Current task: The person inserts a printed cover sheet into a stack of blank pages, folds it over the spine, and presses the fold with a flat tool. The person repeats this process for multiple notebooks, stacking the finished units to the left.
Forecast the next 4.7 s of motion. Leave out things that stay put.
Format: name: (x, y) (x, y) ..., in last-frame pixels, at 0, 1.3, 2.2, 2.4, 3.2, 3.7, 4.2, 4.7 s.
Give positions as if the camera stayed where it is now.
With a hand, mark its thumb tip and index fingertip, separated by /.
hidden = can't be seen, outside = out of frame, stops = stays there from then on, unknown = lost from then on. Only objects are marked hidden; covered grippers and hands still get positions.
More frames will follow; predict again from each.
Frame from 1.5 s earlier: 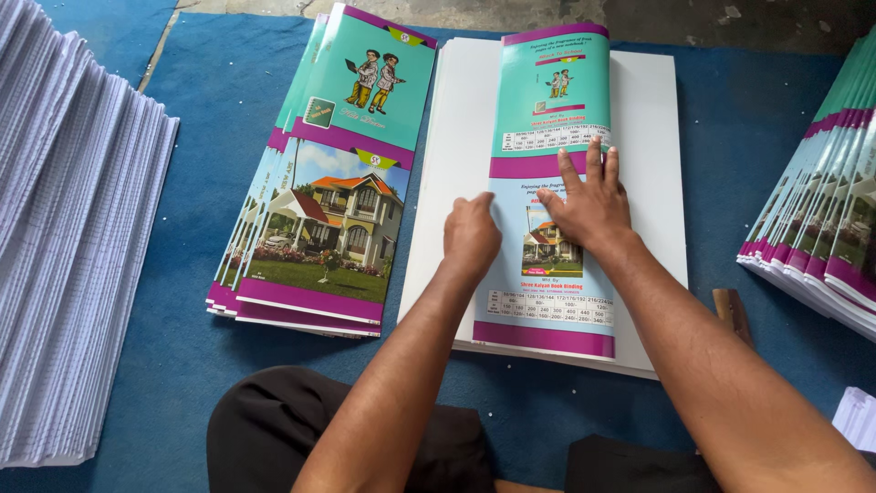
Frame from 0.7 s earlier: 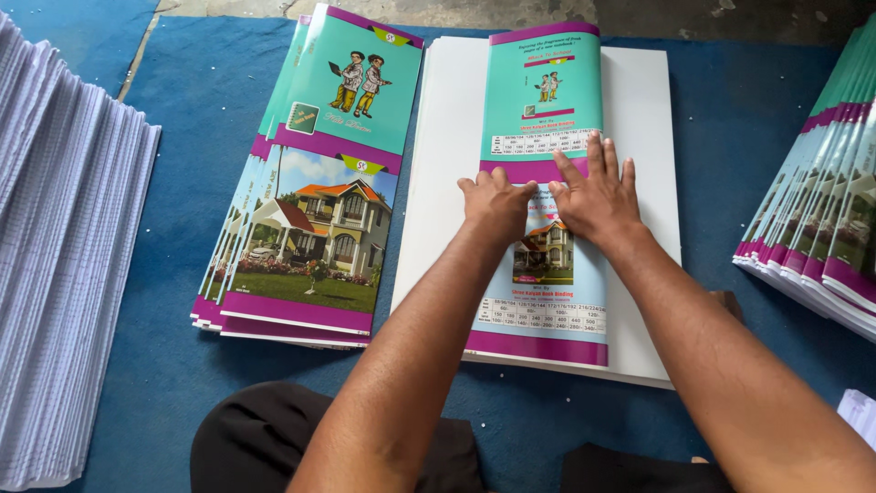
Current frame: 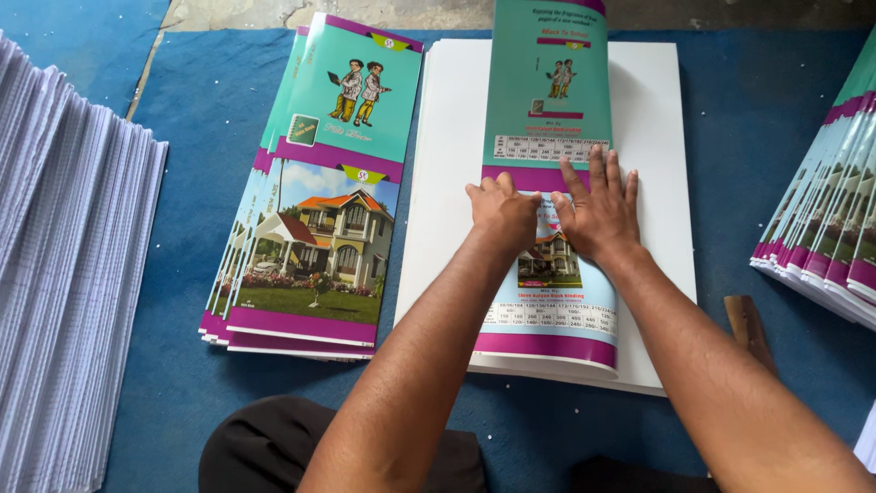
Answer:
printed notebook cover sheet: (550, 189) (536, 181) (538, 183) stops
flat brown wooden folding tool: (750, 336) (792, 359) (768, 293) (713, 259) (612, 239) (599, 180) (595, 128) (600, 77)
left hand: (532, 227)/(540, 197) (536, 261)/(524, 186) (532, 264)/(525, 188) (533, 264)/(526, 189) (529, 266)/(525, 193) (526, 261)/(522, 196) (522, 258)/(520, 193) (525, 262)/(520, 189)
right hand: (553, 195)/(563, 160) (725, 278)/(725, 269) (726, 280)/(733, 272) (682, 245)/(667, 219) (602, 239)/(578, 218) (596, 186)/(575, 169) (594, 144)/(576, 125) (596, 99)/(590, 75)

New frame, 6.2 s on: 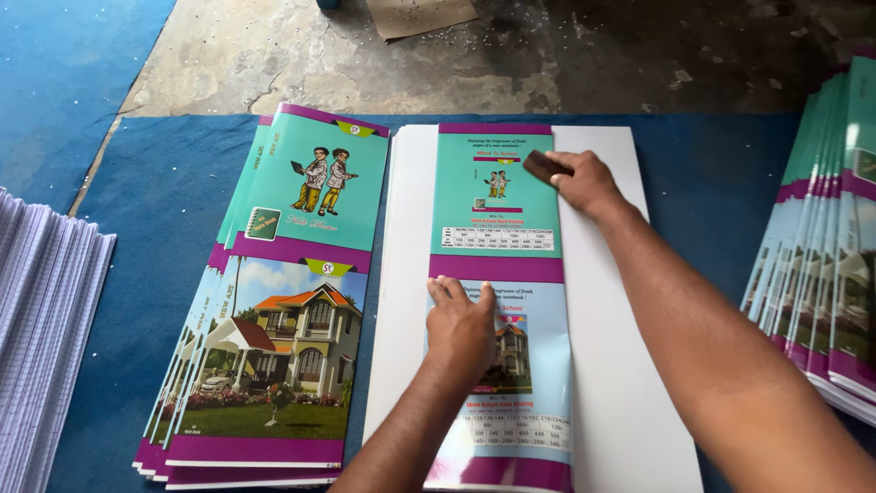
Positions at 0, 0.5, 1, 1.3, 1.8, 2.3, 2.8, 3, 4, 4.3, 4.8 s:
flat brown wooden folding tool: (553, 173) (554, 224) (561, 280) (563, 307) (573, 361) (584, 432) (591, 473) (594, 488) (737, 419) (706, 377) (706, 377)
left hand: (480, 339)/(482, 283) (492, 357)/(484, 282) (491, 346)/(483, 287) (490, 342)/(485, 299) (482, 326)/(482, 282) (494, 336)/(481, 283) (494, 340)/(481, 285) (494, 339)/(480, 285) (584, 388)/(548, 328) (563, 382)/(546, 327) (548, 380)/(522, 319)
right hand: (553, 180)/(550, 153) (552, 227)/(542, 200) (558, 275)/(544, 248) (559, 302)/(543, 273) (566, 352)/(544, 324) (583, 415)/(550, 392) (601, 443)/(561, 429) (597, 450)/(558, 440) (712, 378)/(717, 354) (673, 363)/(687, 337) (646, 377)/(666, 346)

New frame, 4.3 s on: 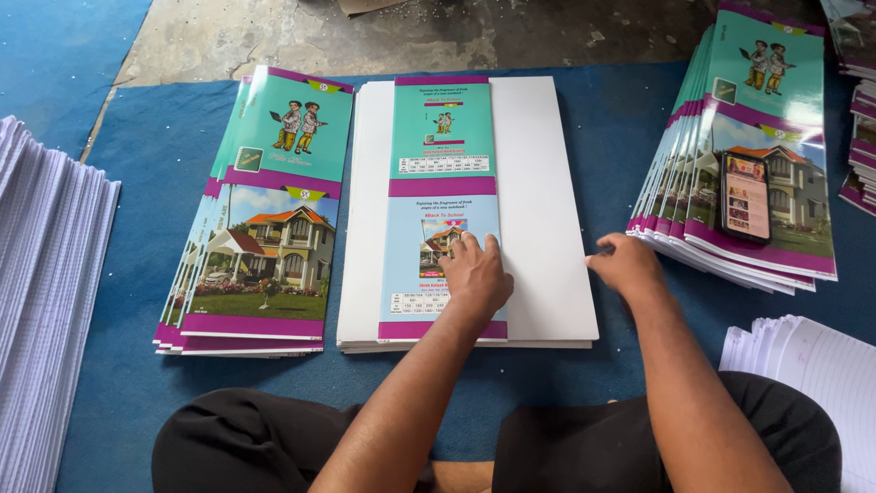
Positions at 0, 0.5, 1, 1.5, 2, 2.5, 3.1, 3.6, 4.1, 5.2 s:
printed notebook cover sheet: (442, 194) (433, 192) (412, 188) (388, 168) (336, 161) (300, 184) (285, 197) stops
printed notebook cover sheet: (523, 203) (523, 203) (523, 203) (523, 203) (523, 203) (523, 203) (523, 203) (422, 209) (438, 205) (463, 220)
left hand: (499, 277)/(486, 236) (486, 275)/(466, 230) (454, 258)/(456, 229) (405, 233)/(406, 209) (326, 214)/(322, 185) (254, 219)/(258, 194) (218, 257)/(221, 226) (262, 246)/(272, 231) (341, 246)/(326, 236) (414, 266)/(398, 246)
right hand: (588, 261)/(601, 244) (568, 273)/(586, 252) (569, 273)/(586, 253) (569, 273)/(584, 257) (569, 275)/(587, 254) (570, 275)/(586, 255) (562, 269)/(585, 251) (563, 266)/(592, 244) (575, 245)/(583, 232) (610, 200)/(613, 191)

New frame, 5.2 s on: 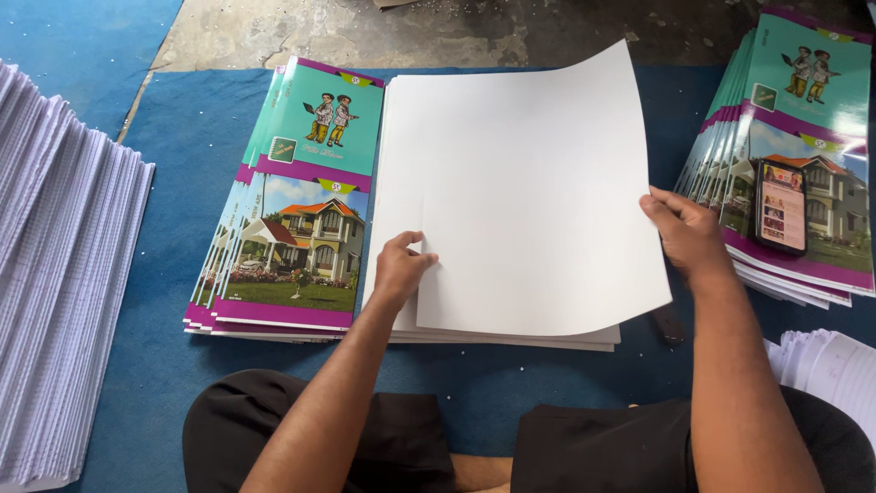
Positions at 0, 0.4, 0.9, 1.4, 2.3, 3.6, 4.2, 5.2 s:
printed notebook cover sheet: (527, 203) (520, 204) (532, 203) (527, 175) (499, 169) (491, 183) stops
left hand: (435, 257)/(420, 237) (440, 258)/(424, 236) (433, 256)/(433, 226) (451, 222)/(452, 236) (458, 232)/(457, 240) (442, 239)/(417, 222) (430, 241)/(420, 221) (425, 239)/(423, 221)
right hand: (641, 199)/(643, 190) (585, 209)/(592, 185) (546, 231)/(548, 193) (503, 242)/(510, 206) (481, 240)/(478, 213) (495, 207)/(521, 166) (495, 210)/(520, 170) (491, 212)/(517, 172)

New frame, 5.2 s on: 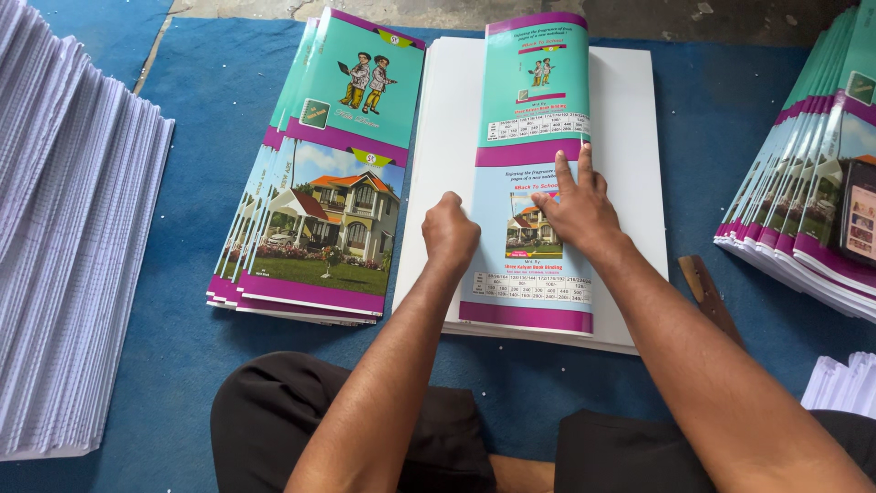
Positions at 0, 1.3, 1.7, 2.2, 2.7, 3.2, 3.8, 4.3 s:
flat brown wooden folding tool: (709, 301) (709, 301) (709, 301) (709, 301) (718, 300) (727, 299) (702, 243) (570, 218)
left hand: (460, 221)/(457, 201) (504, 222)/(509, 191) (514, 227)/(508, 189) (511, 238)/(508, 188) (510, 233)/(510, 178) (501, 234)/(501, 180) stops
right hand: (532, 195)/(562, 153) (527, 204)/(561, 144) (527, 202)/(559, 147) (537, 190)/(557, 153) (632, 205)/(624, 194) (716, 287)/(716, 277) (696, 252)/(701, 244) (589, 231)/(560, 206)

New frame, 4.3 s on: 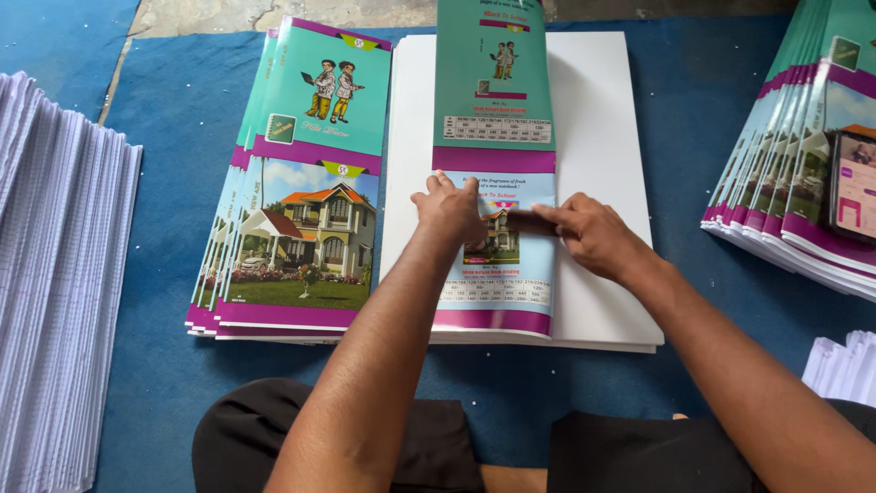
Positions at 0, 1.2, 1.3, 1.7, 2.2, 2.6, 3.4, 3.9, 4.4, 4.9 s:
flat brown wooden folding tool: (539, 223) (526, 132) (525, 122) (526, 83) (538, 33) (547, 23) (533, 51) (534, 103) (538, 161) (540, 205)
left hand: (473, 246)/(473, 187) (474, 242)/(471, 197) (479, 234)/(470, 197) (486, 220)/(468, 198) (478, 229)/(467, 191) (469, 237)/(466, 193) stops
right hand: (563, 232)/(532, 208) (553, 150)/(535, 133) (550, 144)/(535, 125) (547, 110)/(541, 85) (558, 62)/(564, 34) (564, 45)/(579, 31) (550, 81)/(552, 57) (548, 128)/(545, 104) (545, 176)/(539, 153) (548, 215)/(535, 193)

